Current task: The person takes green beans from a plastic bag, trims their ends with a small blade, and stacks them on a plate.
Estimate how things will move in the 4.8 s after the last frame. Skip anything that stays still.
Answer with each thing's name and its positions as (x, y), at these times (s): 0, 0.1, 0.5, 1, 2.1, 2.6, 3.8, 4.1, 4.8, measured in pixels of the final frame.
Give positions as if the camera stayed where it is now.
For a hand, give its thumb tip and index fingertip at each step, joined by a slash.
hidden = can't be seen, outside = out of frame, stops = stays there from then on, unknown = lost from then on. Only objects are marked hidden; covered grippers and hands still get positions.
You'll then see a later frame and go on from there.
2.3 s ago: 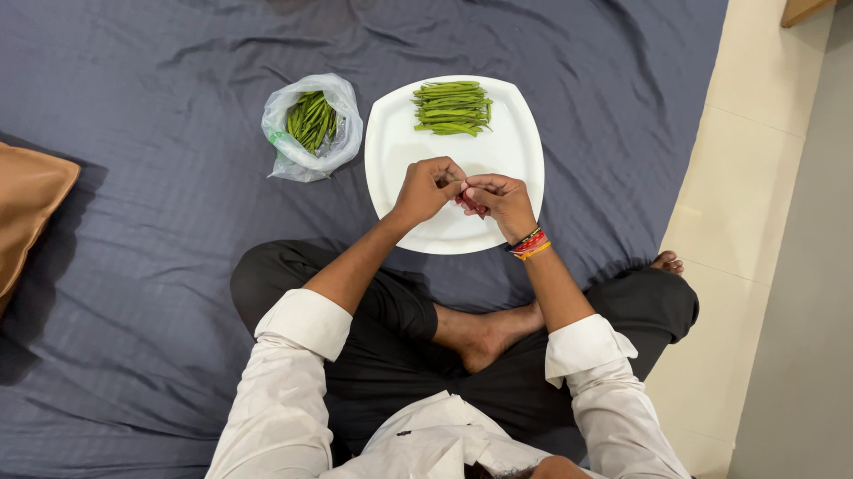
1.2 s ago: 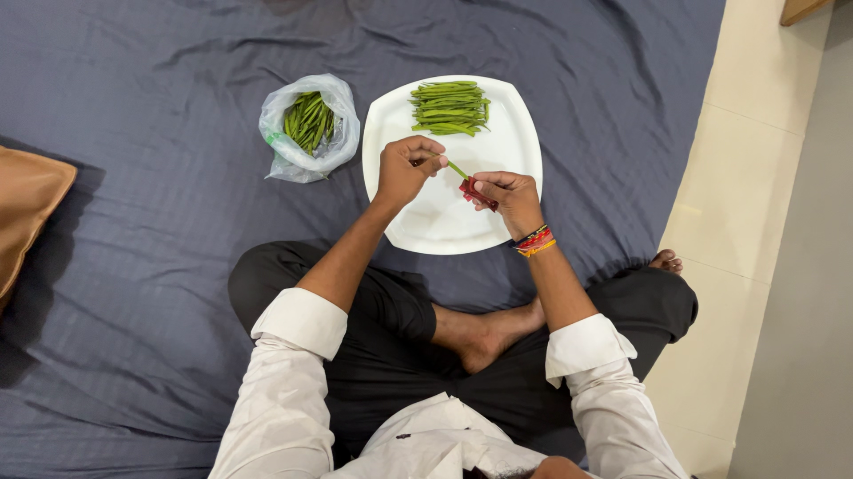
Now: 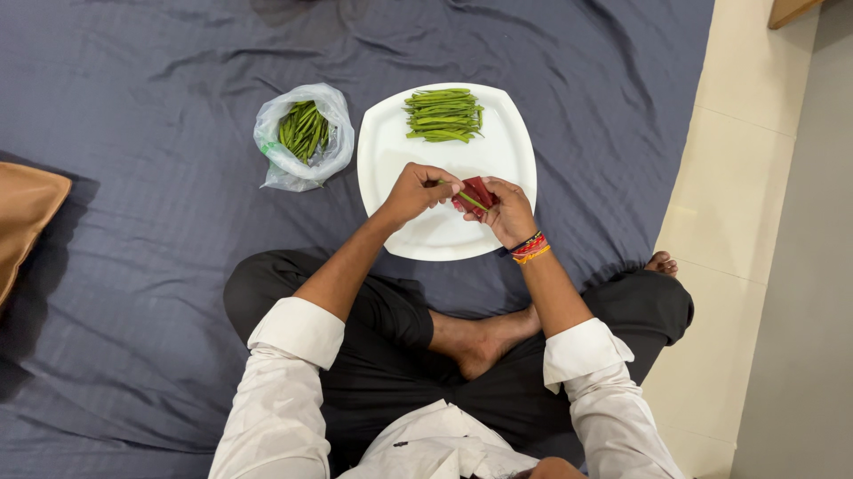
small red cloth: (473, 196) (471, 199) (467, 207) (465, 200) (481, 183) (483, 183) (487, 182) (483, 189) (487, 191)
green bean: (467, 197) (463, 197) (452, 187) (456, 186) (437, 147) (444, 140) hidden hidden hidden
left hand: (457, 189)/(460, 188) (455, 188)/(459, 186) (458, 188)/(457, 182) (450, 181)/(448, 182) (424, 160)/(420, 159) (420, 143)/(419, 136) (422, 174)/(422, 168) (431, 173)/(415, 117) (294, 121)/(296, 118)
right hand: (490, 180)/(469, 184) (486, 185)/(464, 188) (468, 193)/(460, 190) (470, 191)/(465, 187) (484, 186)/(480, 174) (492, 175)/(482, 176) (497, 176)/(487, 173) (492, 181)/(481, 180) (495, 184)/(486, 184)

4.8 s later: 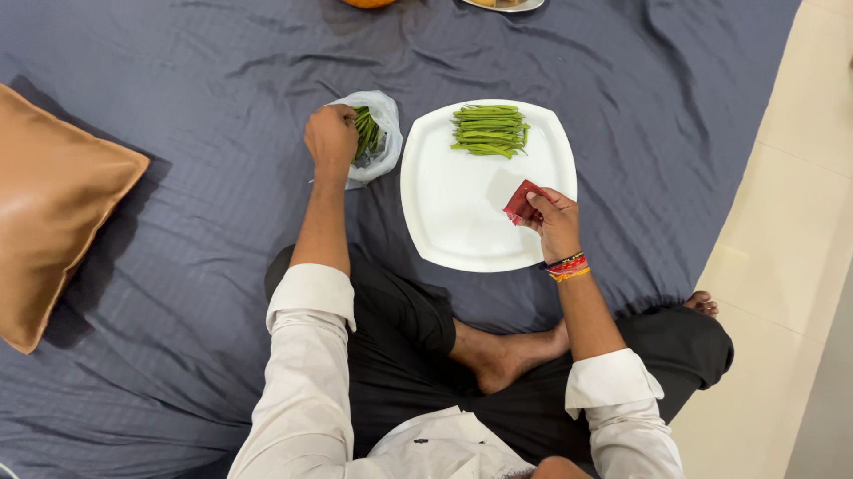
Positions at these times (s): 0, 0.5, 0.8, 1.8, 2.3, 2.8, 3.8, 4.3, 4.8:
small red cloth: (524, 201) (521, 201) (522, 201) (509, 204) (504, 210) (500, 217) (506, 207) (504, 209) (514, 204)
green bean: hidden hidden hidden (482, 215) (502, 212) (491, 200) (490, 187) (497, 198) (484, 173)
left hand: (347, 119)/(349, 116) (357, 121)/(356, 118) (353, 120)/(350, 117) (467, 203)/(473, 200) (488, 198)/(487, 192) (491, 198)/(489, 193) (481, 180)/(478, 176) (493, 188)/(493, 184) (485, 174)/(490, 178)
right hand: (532, 194)/(524, 194) (531, 192)/(522, 192) (531, 193)/(522, 194) (521, 198)/(509, 194) (526, 192)/(496, 199) (501, 205)/(498, 202) (513, 200)/(510, 196) (514, 202)/(508, 199) (535, 189)/(516, 191)

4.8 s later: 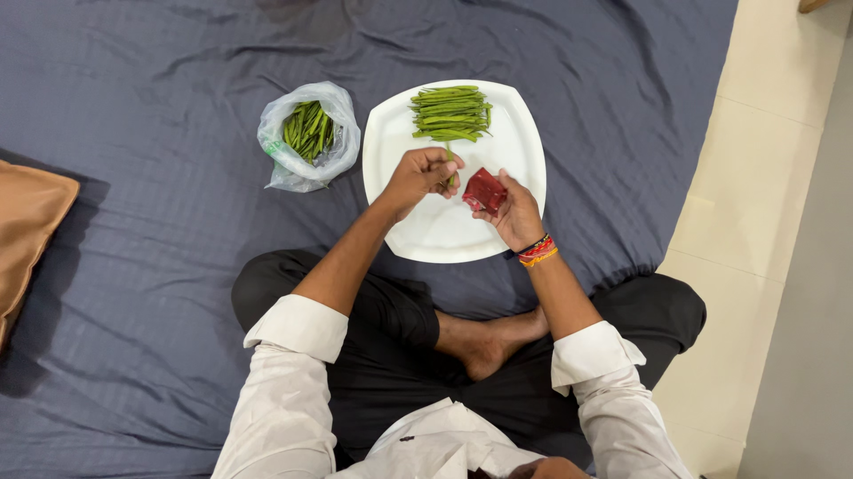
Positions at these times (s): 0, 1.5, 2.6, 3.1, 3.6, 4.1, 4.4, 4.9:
small red cloth: (484, 192) (471, 206) (478, 200) (499, 183) (482, 182) (510, 178) (491, 178) (511, 178)
green bean: (450, 162) (459, 191) (451, 169) (455, 150) (489, 174) stops
left hand: (451, 164)/(457, 167) (458, 188)/(459, 189) (432, 155)/(432, 154) (446, 165)/(444, 153) (466, 189)/(469, 184) stops
right hand: (504, 173)/(484, 178) (474, 197)/(469, 193) (481, 193)/(480, 190) (497, 181)/(500, 173) (487, 191)/(486, 185) (509, 174)/(512, 167) (496, 184)/(496, 176) (508, 173)/(511, 165)

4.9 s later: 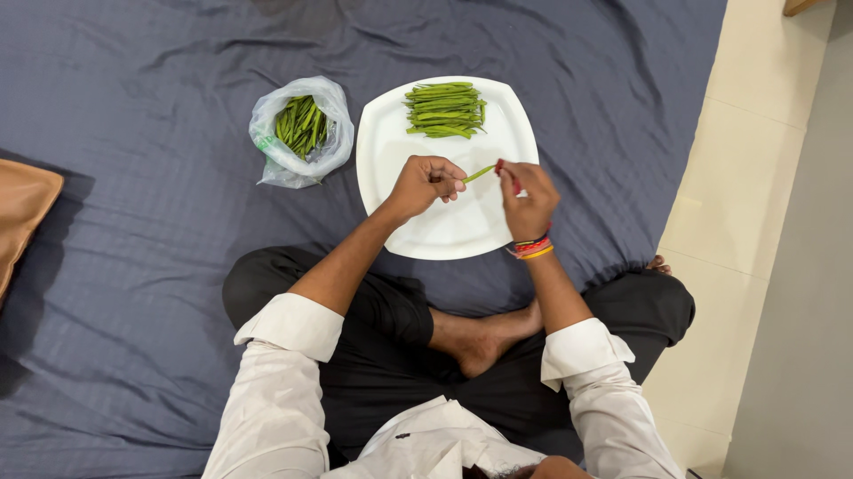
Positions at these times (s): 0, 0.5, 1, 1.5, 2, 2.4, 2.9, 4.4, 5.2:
small red cloth: (507, 174) (516, 173) (506, 175) (479, 180) (474, 181) (518, 172) stops
green bean: (478, 173) (469, 154) (470, 151) (483, 168) (486, 172) (479, 171) (473, 157) (476, 175) (468, 164)
left hand: (461, 184)/(464, 179) (449, 167)/(454, 162) (447, 162)/(454, 160) (459, 174)/(466, 175) (461, 177)/(466, 179) (459, 177)/(466, 179) (451, 167)/(460, 168) (459, 178)/(468, 176) (449, 160)/(453, 164)
right hand: (504, 169)/(507, 161) (515, 166)/(519, 160) (504, 171)/(508, 163) (481, 184)/(481, 175) (478, 189)/(477, 182) (517, 165)/(519, 159) stops

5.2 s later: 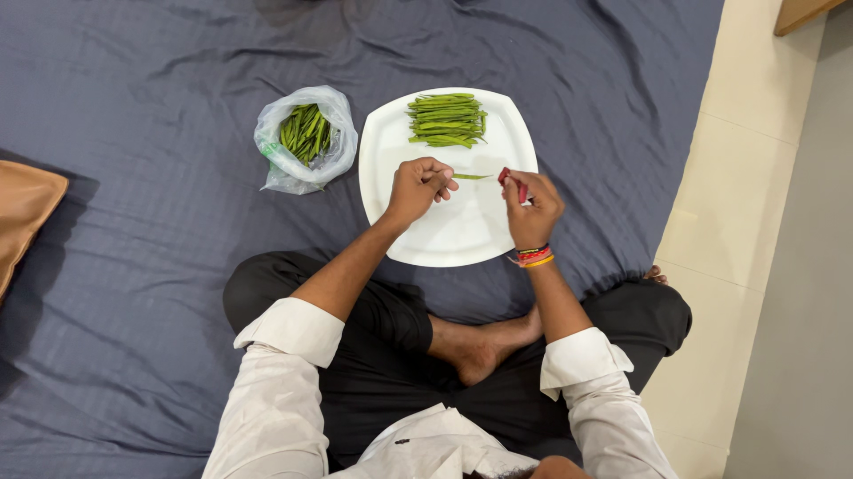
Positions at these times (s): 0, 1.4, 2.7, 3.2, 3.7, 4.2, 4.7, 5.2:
small red cloth: (512, 184) (482, 196) (501, 196) (471, 194) (475, 192) (461, 192) (462, 195) (466, 190)
green bean: (468, 176) (476, 181) (449, 117) hidden hidden hidden hidden hidden
left hand: (449, 172)/(453, 176) (463, 189)/(461, 177) (427, 110)/(428, 101) (456, 184)/(462, 180) (454, 180)/(448, 187) (462, 187)/(459, 194) (465, 193)/(462, 200) (448, 177)/(449, 179)
right hand: (509, 177)/(512, 171) (480, 192)/(480, 183) (497, 191)/(495, 185) (491, 187)/(471, 178) (484, 192)/(475, 178) (468, 193)/(457, 181) (469, 193)/(458, 181) (484, 185)/(471, 174)

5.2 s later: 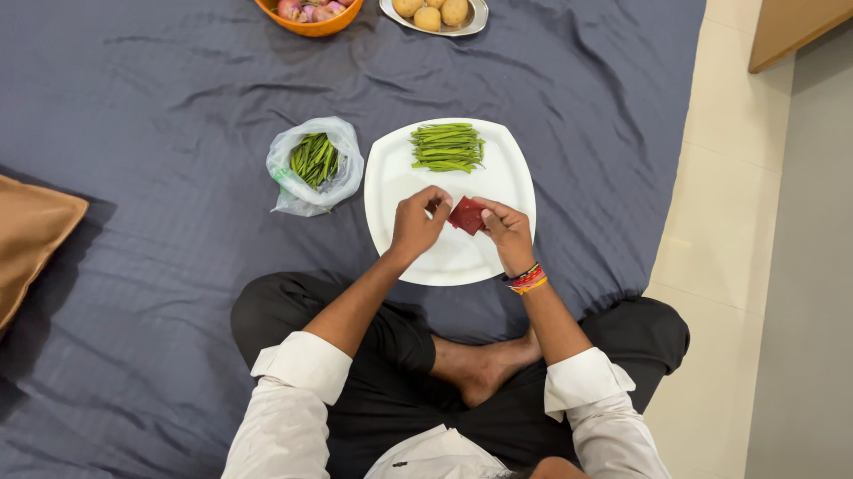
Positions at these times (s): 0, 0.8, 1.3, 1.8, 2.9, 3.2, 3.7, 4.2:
small red cloth: (468, 216) (473, 222) (474, 219) (479, 220) (492, 219) stops
left hand: (450, 204)/(451, 206) (466, 219)/(470, 218) (467, 222)/(468, 218) (468, 218)/(462, 214) (291, 161)/(285, 157) (294, 144)/(281, 134) (308, 168)/(303, 161) (314, 170)/(301, 162)
right hand: (485, 211)/(472, 200) (479, 218)/(464, 199) (489, 212)/(473, 204) (483, 212)/(475, 206) (497, 209)/(491, 203) stops

